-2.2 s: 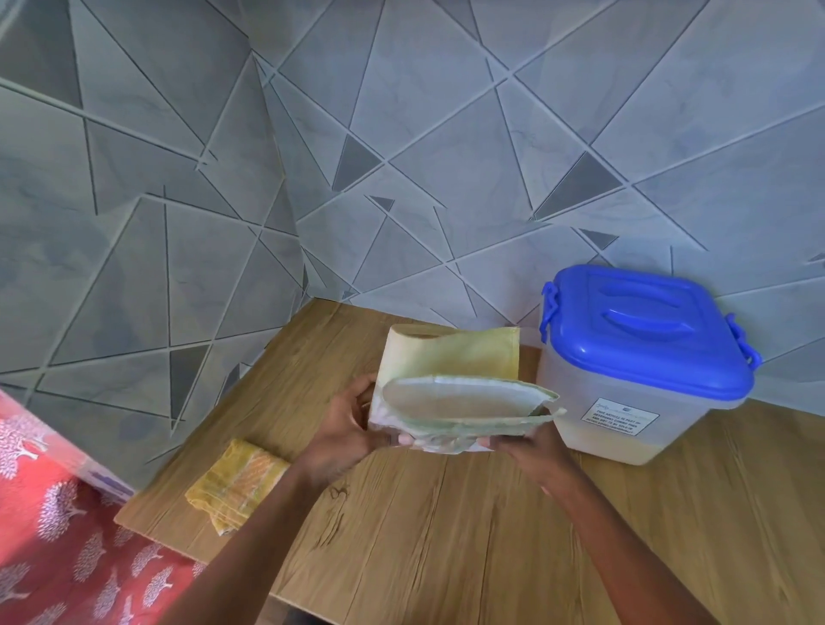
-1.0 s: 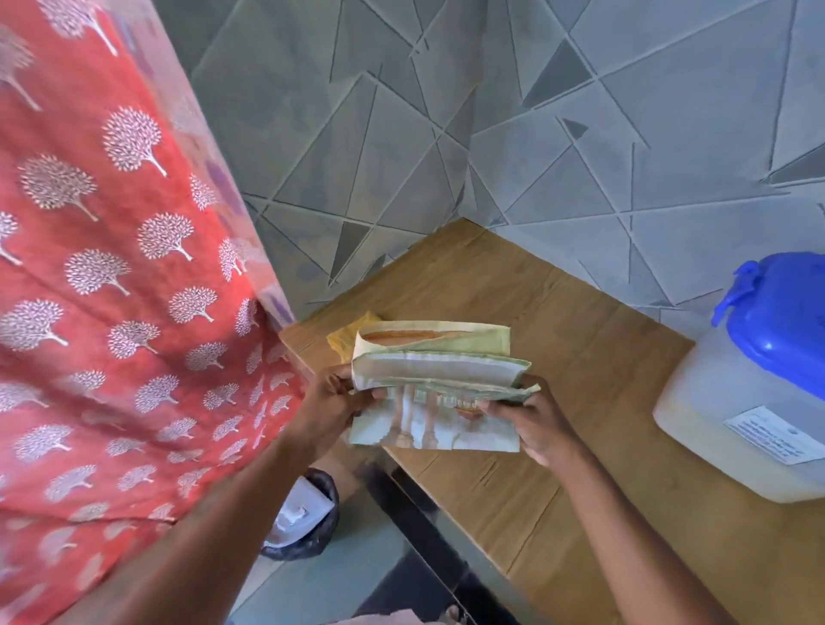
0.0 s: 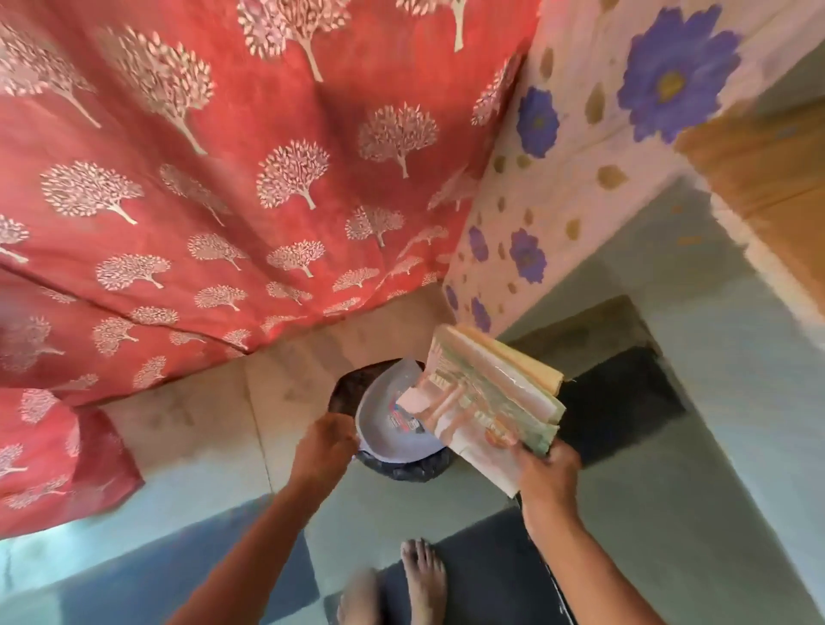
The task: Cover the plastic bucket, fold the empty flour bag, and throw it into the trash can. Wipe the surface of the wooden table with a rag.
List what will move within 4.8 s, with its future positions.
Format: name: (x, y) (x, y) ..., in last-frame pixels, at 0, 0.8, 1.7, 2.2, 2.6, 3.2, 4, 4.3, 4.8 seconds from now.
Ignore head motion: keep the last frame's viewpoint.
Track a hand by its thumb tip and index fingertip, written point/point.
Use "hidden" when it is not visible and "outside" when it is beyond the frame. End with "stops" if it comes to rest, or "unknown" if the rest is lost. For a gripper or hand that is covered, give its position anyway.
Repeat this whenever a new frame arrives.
folded empty flour bag: (487, 406) (492, 419) (406, 415) (413, 419) (432, 421) stops
lavender plastic dustpan: (393, 415) (381, 419) (341, 377) (359, 374) (419, 352) (552, 459) (685, 437) (695, 465) (681, 483)
left hand: (361, 442)/(364, 440) (338, 480)/(331, 481) (336, 436)/(331, 451) (344, 437)/(336, 454) (371, 449)/(355, 472) outside (675, 593)/(676, 609) (698, 599)/(664, 596) (716, 618)/outside
right hand: (499, 434)/(508, 424) (491, 451)/(499, 442) (430, 439)/(416, 425) (424, 426)/(423, 413) (499, 447)/(492, 431) outside outside outside outside

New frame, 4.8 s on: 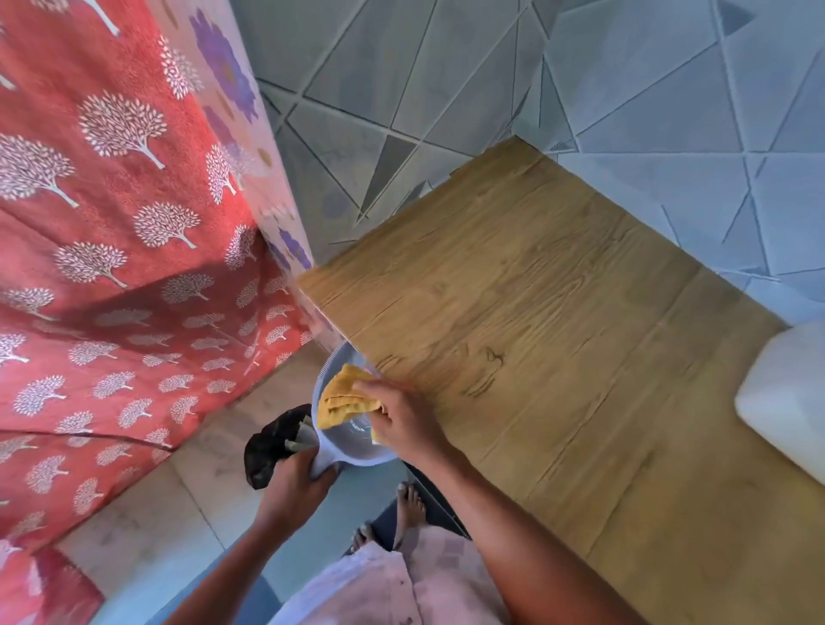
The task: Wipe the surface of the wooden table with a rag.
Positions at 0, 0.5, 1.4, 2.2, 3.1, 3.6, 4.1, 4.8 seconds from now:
lavender plastic dustpan: (353, 423) (387, 427) (417, 452) (451, 488) (470, 510) (484, 526) (513, 560) (556, 607)
yellow cloth rag: (347, 396) (554, 308) (653, 297) (610, 313) (639, 312) (496, 464) (669, 399) (651, 482)
left hand: (333, 468)/(315, 482) (344, 486)/(330, 494) (382, 520)/(377, 529) (416, 556)/(407, 565) (437, 574)/(424, 575) (450, 589)/(432, 598) outside outside
right hand: (377, 408)/(357, 382) (572, 336)/(574, 318) (665, 331)/(666, 316) (660, 353)/(655, 320) (695, 350)/(682, 324) (562, 518)/(529, 481) (732, 464)/(715, 424) (757, 590)/(726, 530)

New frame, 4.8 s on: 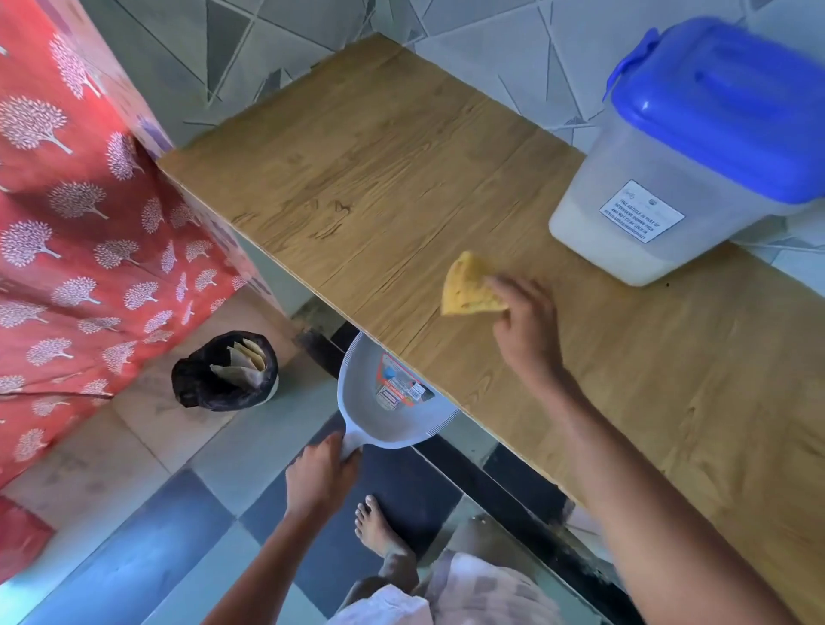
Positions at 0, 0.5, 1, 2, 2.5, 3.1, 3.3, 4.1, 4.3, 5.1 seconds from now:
lavender plastic dustpan: (393, 390) (424, 419) (462, 436) (513, 477) (513, 476) (533, 491) (544, 503) (588, 542) (598, 550) (629, 573)
yellow cloth rag: (472, 286) (454, 371) (624, 314) (578, 406) (726, 272) (624, 451) (727, 362) (809, 350) (808, 367) outside
left hand: (357, 445)/(341, 453) (400, 468)/(385, 480) (439, 486)/(424, 497) (498, 523)/(480, 531) (503, 512)/(488, 521) (523, 537)/(502, 544) (534, 550)/(510, 555) (582, 593)/(553, 595) (593, 596)/(573, 604) (622, 619)/outside
right hand: (513, 317)/(492, 280) (480, 399)/(454, 379) (636, 352)/(633, 324) (611, 434)/(585, 408) (749, 296)/(744, 278) (679, 480)/(639, 438) (756, 389)/(744, 361) outside (819, 399)/(804, 381) outside

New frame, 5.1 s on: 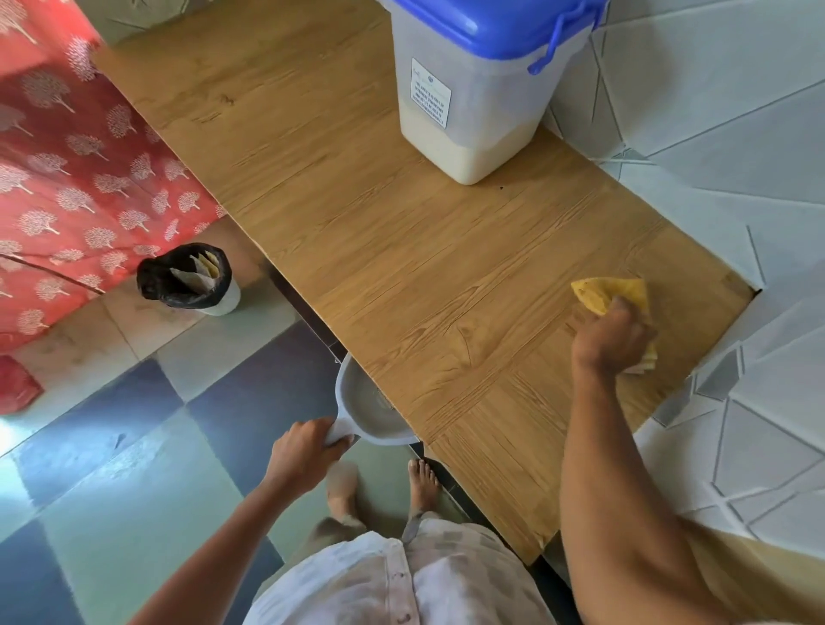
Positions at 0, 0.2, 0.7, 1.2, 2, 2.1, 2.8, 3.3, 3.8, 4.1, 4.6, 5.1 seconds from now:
lavender plastic dustpan: (375, 406) (376, 406) (378, 402) (313, 377) (152, 251) (143, 242) (134, 239) (147, 245) (139, 241) (147, 245) (189, 264) (196, 269)
yellow cloth rag: (615, 303) (488, 328) (523, 367) (298, 346) (134, 187) (131, 182) (159, 207) (179, 237) (170, 233) (167, 230) (191, 248) (189, 254)
left hand: (351, 433)/(336, 442) (348, 436)/(333, 444) (335, 429)/(325, 438) (250, 421)/(241, 429) (104, 284)/(96, 297) (96, 272)/(88, 285) (105, 249)/(100, 258) (125, 277)/(128, 261) (116, 253)/(121, 257) (125, 262)/(122, 269) (162, 282)/(159, 284) (163, 290)/(158, 291)
right hand: (599, 318)/(610, 309) (490, 361)/(487, 336) (521, 400)/(535, 370) (314, 358)/(304, 336) (152, 185)/(137, 151) (147, 181)/(129, 167) (158, 209)/(156, 204) (186, 238)/(180, 220) (174, 236)/(173, 210) (170, 232)/(173, 207) (194, 249)/(198, 227) (189, 254)/(193, 248)

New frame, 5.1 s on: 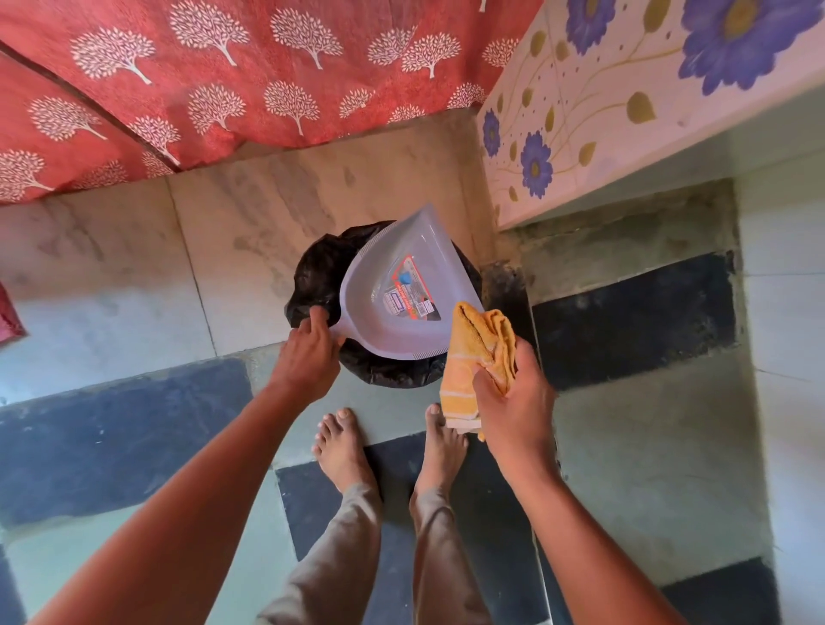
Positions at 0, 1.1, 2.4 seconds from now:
lavender plastic dustpan: (407, 289) (387, 257) (387, 257)

